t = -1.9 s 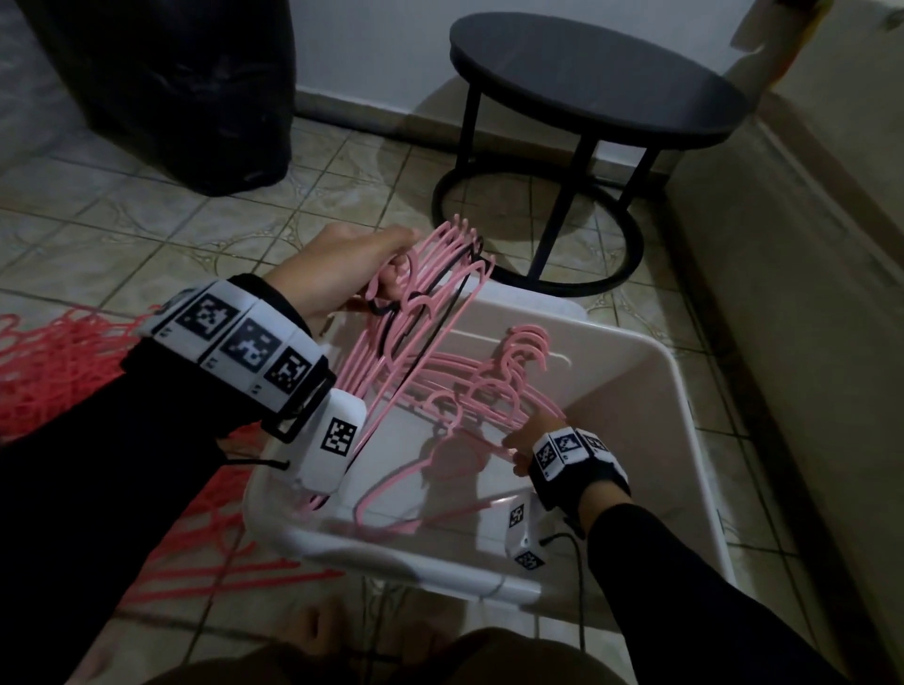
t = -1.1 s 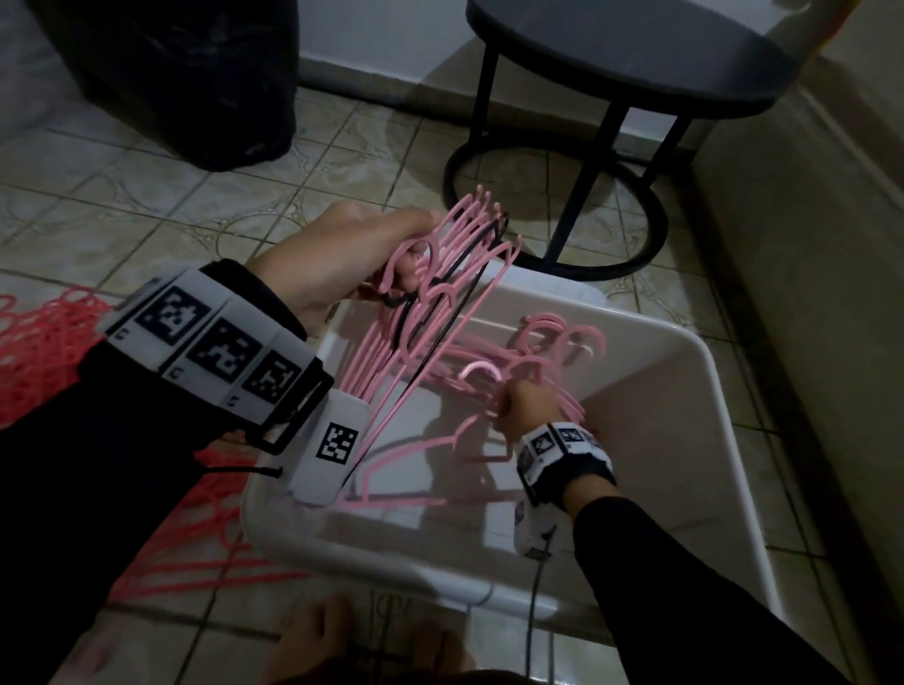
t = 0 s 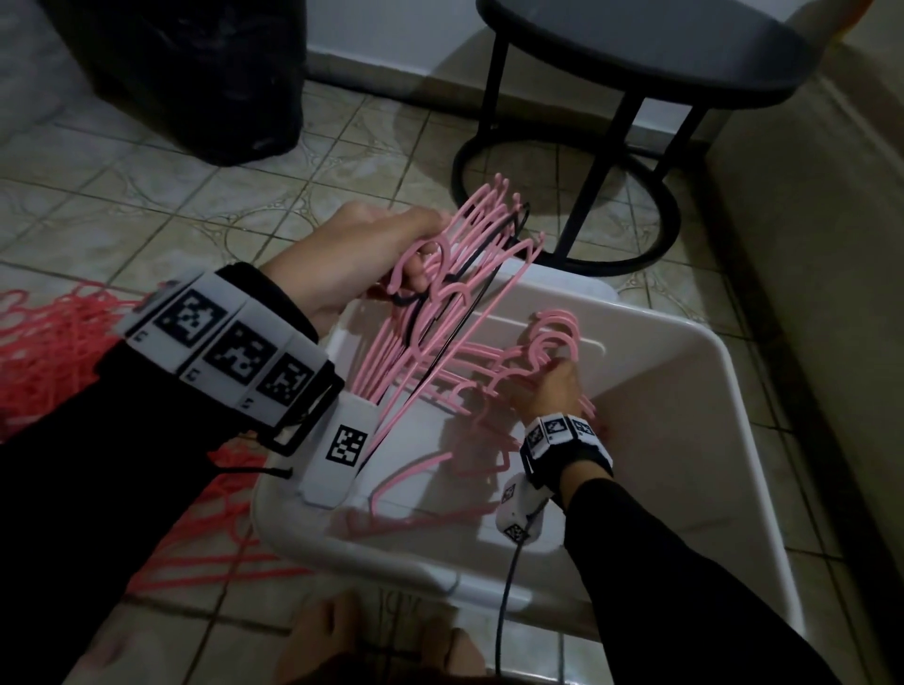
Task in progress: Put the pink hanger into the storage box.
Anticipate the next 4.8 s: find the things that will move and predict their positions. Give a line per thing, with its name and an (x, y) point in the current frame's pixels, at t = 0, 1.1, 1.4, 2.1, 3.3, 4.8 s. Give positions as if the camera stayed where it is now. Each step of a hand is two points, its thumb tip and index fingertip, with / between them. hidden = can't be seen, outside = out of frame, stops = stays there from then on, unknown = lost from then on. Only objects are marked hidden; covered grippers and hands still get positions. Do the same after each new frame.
large bunch of pink hangers: (431, 311) (381, 212) (444, 316) (480, 390) (460, 331) (494, 371)
small bunch of pink hangers: (508, 370) (534, 374) (527, 309) (533, 383) hidden hidden
left hand: (451, 211)/(428, 269) outside/(391, 32) (564, 83)/(502, 223) (615, 253)/(551, 277) (526, 228)/(484, 235) (564, 286)/(536, 284)
right hand: (513, 380)/(525, 361) (567, 361)/(551, 353) (559, 299)/(529, 282) (551, 331)/(529, 297) (457, 461)/(471, 416) (555, 321)/(602, 277)

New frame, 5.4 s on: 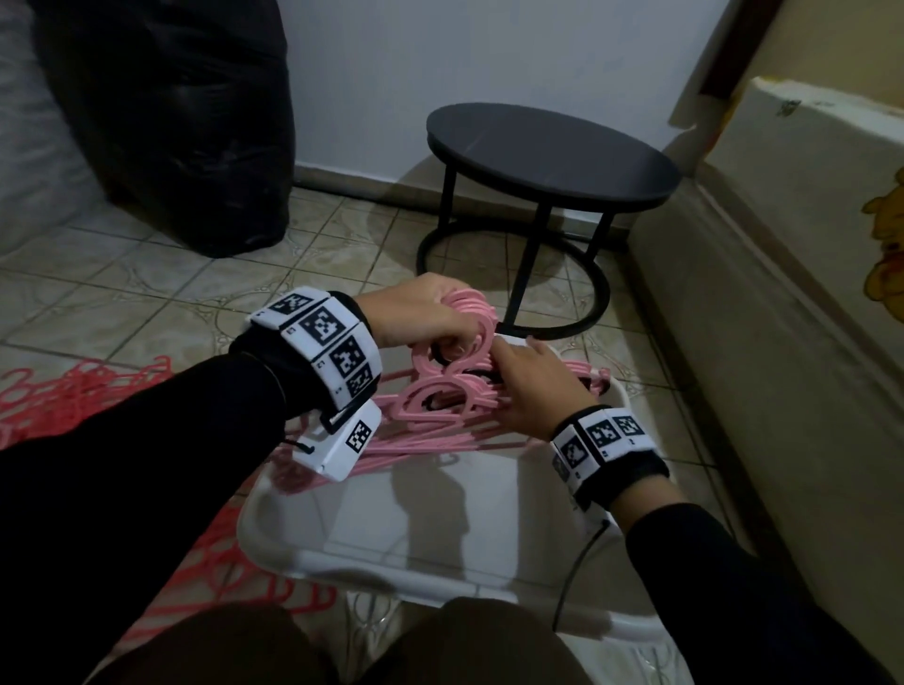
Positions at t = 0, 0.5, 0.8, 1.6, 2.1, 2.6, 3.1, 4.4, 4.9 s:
large bunch of pink hangers: (441, 403) (476, 379) (498, 336) (449, 394) (464, 415) (465, 453) (461, 488) (447, 502) (447, 502)
left hand: (475, 343)/(483, 335) (476, 295)/(448, 244) (434, 321)/(390, 338) (419, 356)/(411, 377) (410, 413)/(413, 413) (439, 442)/(439, 446) (424, 452)/(396, 475) (400, 336)/(403, 336) (311, 410)/(300, 395)
right hand: (486, 407)/(480, 350) (527, 399)/(529, 373) (534, 398)/(533, 374) (493, 447)/(479, 403) (514, 450)/(515, 444) (504, 511)/(509, 504) (513, 540)/(502, 499) (578, 407)/(587, 379) (587, 470)/(608, 447)

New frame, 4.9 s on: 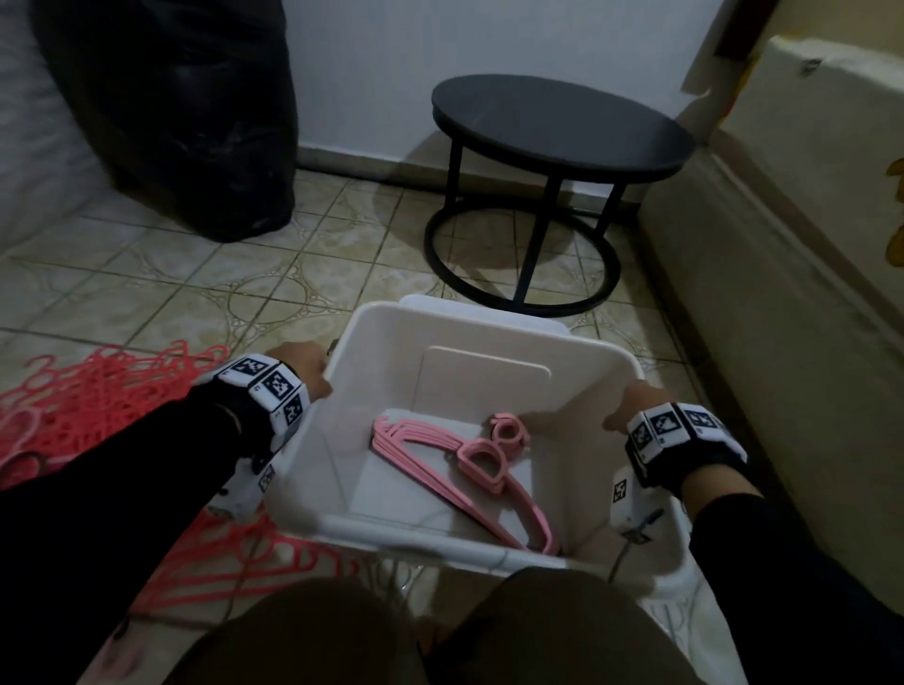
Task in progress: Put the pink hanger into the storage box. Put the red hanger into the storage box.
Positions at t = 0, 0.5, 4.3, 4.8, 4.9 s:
white storage box: (477, 445) (465, 444) (458, 426) stops
pink hanger: (17, 431) (17, 431) (16, 483) outside outside
left hand: (328, 387)/(317, 372) (320, 385)/(302, 371) outside outside outside
right hand: (601, 441)/(621, 419) (604, 404)/(628, 377) (100, 499)/(85, 488) (91, 447)/(70, 440) (81, 436)/(57, 434)

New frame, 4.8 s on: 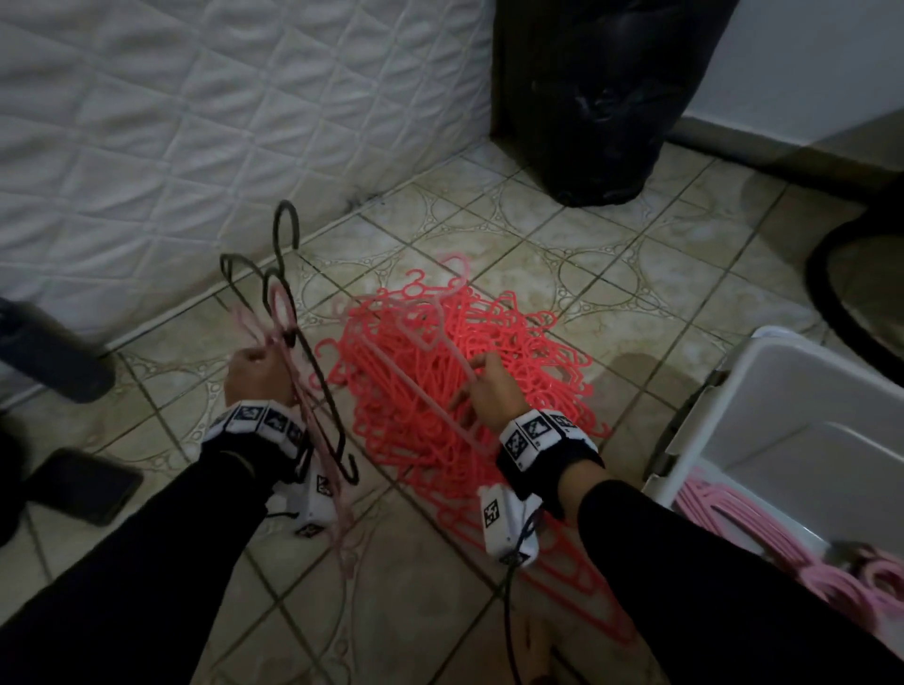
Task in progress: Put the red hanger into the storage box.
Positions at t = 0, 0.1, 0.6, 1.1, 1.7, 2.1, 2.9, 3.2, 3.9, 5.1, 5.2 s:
few pink hangers: (304, 403) (324, 376) (523, 298) outside outside (851, 514) (856, 554) (876, 549) outside outside outside
black hanger: (290, 346) (305, 305) (601, 215) hidden outside outside outside stops
pink hanger: (421, 346) (415, 331) (611, 236) outside outside outside hidden hidden hidden hidden hidden
left hand: (273, 334)/(275, 357) (291, 299)/(295, 324) (487, 203)/(522, 222) outside outside outside/(895, 532) outside/(832, 514) outside/(891, 521) outside outside outside
right hand: (472, 382)/(464, 370) (474, 372)/(464, 364) (657, 258)/(645, 273) outside outside outside outside outside outside outside outside

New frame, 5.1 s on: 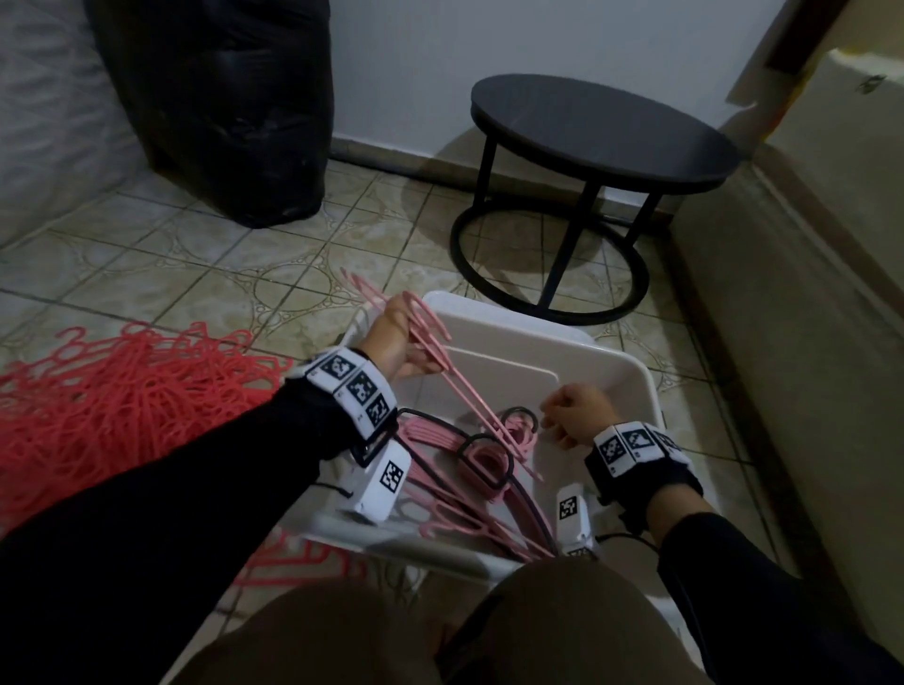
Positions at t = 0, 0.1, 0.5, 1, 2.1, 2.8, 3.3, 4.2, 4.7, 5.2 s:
few pink hangers: (435, 360) (432, 352) (421, 342) (402, 318) (441, 382) (441, 384) (437, 371) (453, 397) (467, 383) (512, 355)
black hanger: (477, 466) (477, 466) (477, 466) (477, 466) (477, 466) (477, 466) (481, 473) (514, 390) (478, 366) (538, 371)
left hand: (399, 292)/(434, 325) (405, 282)/(432, 315) (399, 265)/(418, 304) (384, 268)/(400, 278) (434, 341)/(446, 355) (408, 315)/(422, 332) (398, 307)/(407, 317) (446, 325)/(452, 361) (445, 309)/(471, 348) (480, 316)/(488, 349)
right hand: (549, 411)/(547, 415) (539, 446)/(533, 444) (503, 501)/(483, 469) (520, 511)/(510, 505) (490, 411)/(484, 411) (536, 446)/(538, 449) (512, 513)/(513, 504) (545, 412)/(543, 392) (523, 414)/(516, 405) (567, 380)/(570, 375)

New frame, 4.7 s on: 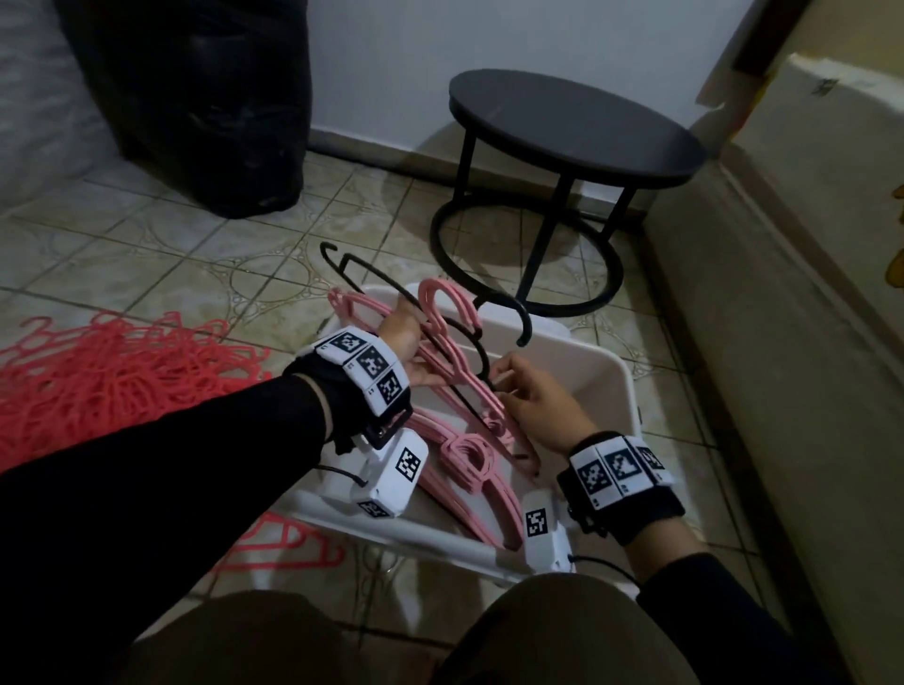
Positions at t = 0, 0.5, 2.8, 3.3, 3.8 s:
few pink hangers: (441, 364) (485, 337) (461, 460) stops
black hanger: (438, 325) (493, 331) (455, 470) stops
left hand: (419, 292)/(446, 331) (453, 299)/(462, 333) (418, 457)/(404, 457) (404, 455)/(403, 459) (415, 440)/(400, 446)
right hand: (495, 394)/(488, 385) (537, 360)/(539, 355) unknown

